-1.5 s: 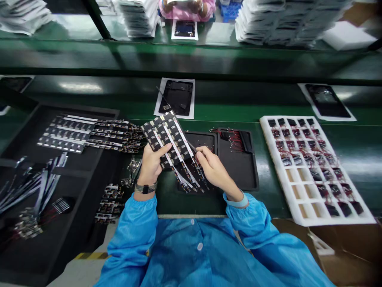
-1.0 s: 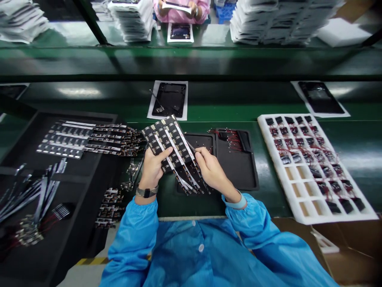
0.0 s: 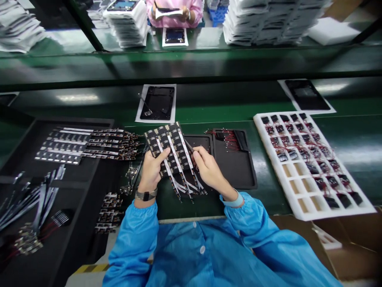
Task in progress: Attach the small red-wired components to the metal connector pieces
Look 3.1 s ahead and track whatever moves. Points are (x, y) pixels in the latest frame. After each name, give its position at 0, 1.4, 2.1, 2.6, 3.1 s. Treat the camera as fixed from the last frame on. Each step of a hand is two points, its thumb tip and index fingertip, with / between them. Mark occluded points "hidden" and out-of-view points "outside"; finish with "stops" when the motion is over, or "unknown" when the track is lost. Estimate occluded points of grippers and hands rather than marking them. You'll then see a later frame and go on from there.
circuit board panel with white ribbon cables: (171, 153) (179, 160) (179, 160) (180, 161) (182, 163)
green-handled pliers: (193, 155) (198, 149) stops
left hand: (171, 149)/(168, 145) (179, 153)/(176, 149) (178, 153)/(176, 148) (179, 154)/(177, 150) (182, 155)/(180, 151)

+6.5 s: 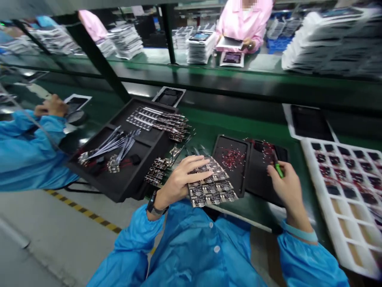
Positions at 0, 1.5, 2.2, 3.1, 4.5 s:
circuit board panel with white ribbon cables: (209, 182) (126, 136) stops
green-handled pliers: (277, 165) (277, 169) (277, 177) stops
left hand: (200, 181)/(212, 175) (109, 137)/(99, 132) (183, 171)/(179, 160) (184, 171)/(180, 158) (181, 170)/(172, 158)
right hand: (268, 167)/(272, 164) (274, 170)/(278, 168) (190, 158)/(191, 156) (185, 156)/(186, 159) (186, 150)/(183, 150)

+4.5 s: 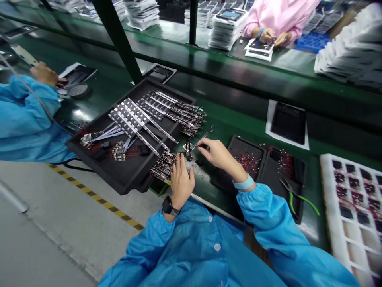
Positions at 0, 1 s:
small connector board with ribbon cable: (195, 147) (252, 113)
left hand: (190, 168)/(182, 154) (192, 169)/(188, 159)
right hand: (200, 149)/(197, 148) (272, 105)/(278, 105)

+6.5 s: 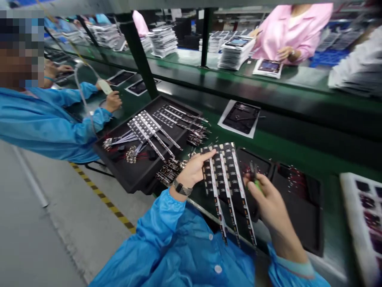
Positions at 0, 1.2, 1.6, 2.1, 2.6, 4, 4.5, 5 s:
circuit board panel with white ribbon cables: (223, 175) (210, 161) (208, 160) (208, 160) (210, 162) (212, 165) (210, 164) (211, 167)
green-handled pliers: (255, 179) (233, 181) (231, 181) (232, 182) (233, 182) (235, 186) (231, 185) (234, 182)
left hand: (217, 151)/(217, 154) (210, 165)/(208, 158) (208, 165)/(206, 157) (209, 165)/(207, 159) (211, 167)/(209, 160) (212, 169)/(209, 161) (214, 170)/(209, 165) (213, 173)/(209, 168)
right hand: (245, 184)/(244, 178) (232, 183)/(228, 182) (233, 182)/(227, 181) (233, 183)/(228, 182) (233, 184)/(228, 183) (235, 185)/(228, 187) (231, 187)/(228, 181) (236, 184)/(230, 184)

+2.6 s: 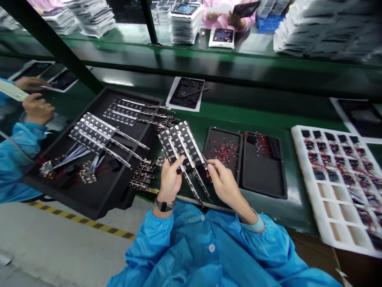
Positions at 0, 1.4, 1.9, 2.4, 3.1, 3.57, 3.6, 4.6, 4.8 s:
circuit board panel with white ribbon cables: (183, 151) (186, 153) (183, 153) (184, 156) (186, 161) (185, 162) (185, 162) (186, 164) (188, 167)
green-handled pliers: (208, 164) (211, 167) (209, 166) (209, 164) (208, 164) (208, 164) (208, 164) (208, 160) (208, 156)
left hand: (184, 156)/(181, 149) (187, 157)/(183, 149) (187, 158)/(182, 154) (187, 162)/(183, 157) (184, 159)/(184, 156) (184, 161)/(184, 159) (184, 161)/(183, 159) (188, 165)/(188, 164) (187, 167)/(187, 164)
right hand: (209, 166)/(205, 166) (210, 166)/(206, 170) (208, 168)/(206, 163) (211, 165)/(206, 167) (209, 166)/(205, 165) (208, 165)/(205, 162) (209, 164)/(205, 162) (208, 161)/(205, 156) (210, 157)/(204, 157)

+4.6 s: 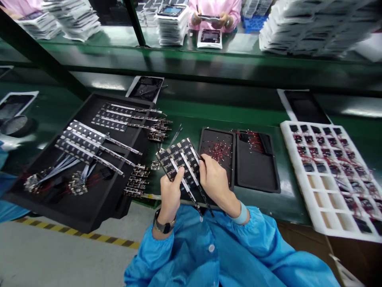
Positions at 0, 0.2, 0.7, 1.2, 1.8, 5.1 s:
circuit board panel with white ribbon cables: (181, 166) (183, 169) (184, 171) (186, 173) (184, 172) hidden
circuit board panel with white ribbon cables: (117, 117) (117, 117) (117, 117) (117, 117) (117, 117) (107, 162)
green-handled pliers: (202, 160) (202, 157) (201, 155) (201, 154) (203, 151) (211, 156)
left hand: (183, 167)/(183, 166) (182, 169)/(181, 166) (184, 171)/(183, 167) (187, 172)/(187, 168) (185, 174)/(188, 176) (48, 128)/(67, 121)
right hand: (202, 161)/(199, 156) (203, 158)/(198, 158) (202, 155)/(195, 156) (203, 155)/(198, 154) (203, 154)/(200, 149) (213, 159)/(208, 154)

